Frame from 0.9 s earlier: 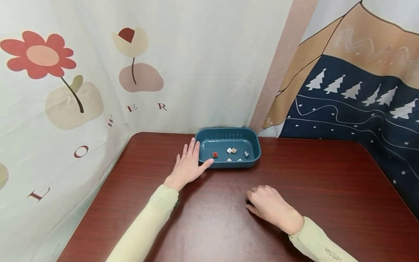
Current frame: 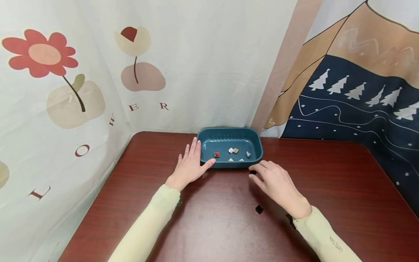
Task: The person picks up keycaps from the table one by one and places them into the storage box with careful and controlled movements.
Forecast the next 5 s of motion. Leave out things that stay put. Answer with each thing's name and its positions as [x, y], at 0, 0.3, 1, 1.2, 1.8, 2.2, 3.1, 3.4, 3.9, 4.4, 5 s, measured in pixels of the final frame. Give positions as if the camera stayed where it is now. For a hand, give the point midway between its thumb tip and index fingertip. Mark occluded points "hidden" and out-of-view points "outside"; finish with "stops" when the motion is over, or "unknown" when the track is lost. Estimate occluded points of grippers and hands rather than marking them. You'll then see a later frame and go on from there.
black keycap: [253, 172] [253, 163] [248, 153] [247, 152] [243, 151] stops
right hand: [245, 175] [245, 164] [240, 154] [238, 154] [234, 153] [234, 154] [238, 156] [240, 161] [240, 178] [239, 196] [245, 210]

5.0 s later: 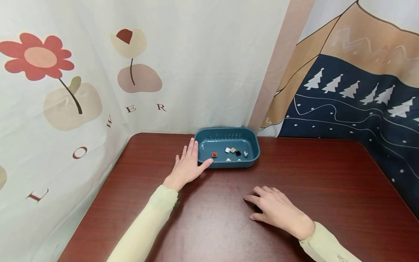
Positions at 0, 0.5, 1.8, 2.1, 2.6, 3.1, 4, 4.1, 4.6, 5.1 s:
black keycap: hidden [255, 208] [249, 191] [247, 184] [244, 168] [238, 154] [233, 149] [233, 149] [233, 149] hidden
right hand: [242, 209] [249, 212] [241, 195] [239, 187] [234, 170] [228, 157] [225, 149] stops

